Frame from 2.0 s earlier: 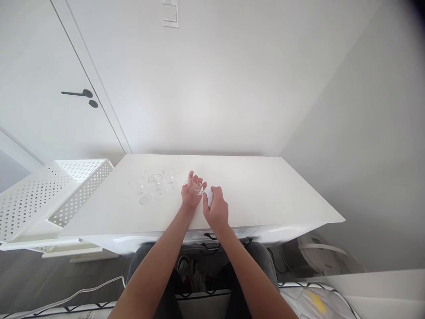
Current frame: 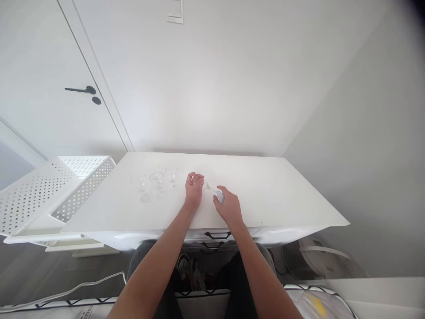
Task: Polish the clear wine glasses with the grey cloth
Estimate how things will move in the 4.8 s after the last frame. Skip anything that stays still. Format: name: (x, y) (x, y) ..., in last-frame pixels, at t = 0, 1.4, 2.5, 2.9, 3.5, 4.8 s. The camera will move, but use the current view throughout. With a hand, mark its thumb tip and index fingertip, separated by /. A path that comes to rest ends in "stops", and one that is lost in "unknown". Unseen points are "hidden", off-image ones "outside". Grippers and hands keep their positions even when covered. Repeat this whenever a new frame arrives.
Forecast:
grey cloth: (220, 196) (248, 181) (195, 188) (189, 178) (224, 188) (215, 183)
clear wine glass: (208, 184) (251, 173) stops
clear wine glass: (171, 176) (171, 176) (171, 176) (185, 172) (204, 185) (206, 180)
left hand: (202, 179)/(196, 177) (199, 176)/(203, 183) unknown
right hand: (218, 197)/(217, 190) (243, 182)/(244, 184) (192, 189)/(191, 175) (187, 179)/(186, 177) (229, 174)/(218, 177) (218, 180)/(217, 174)

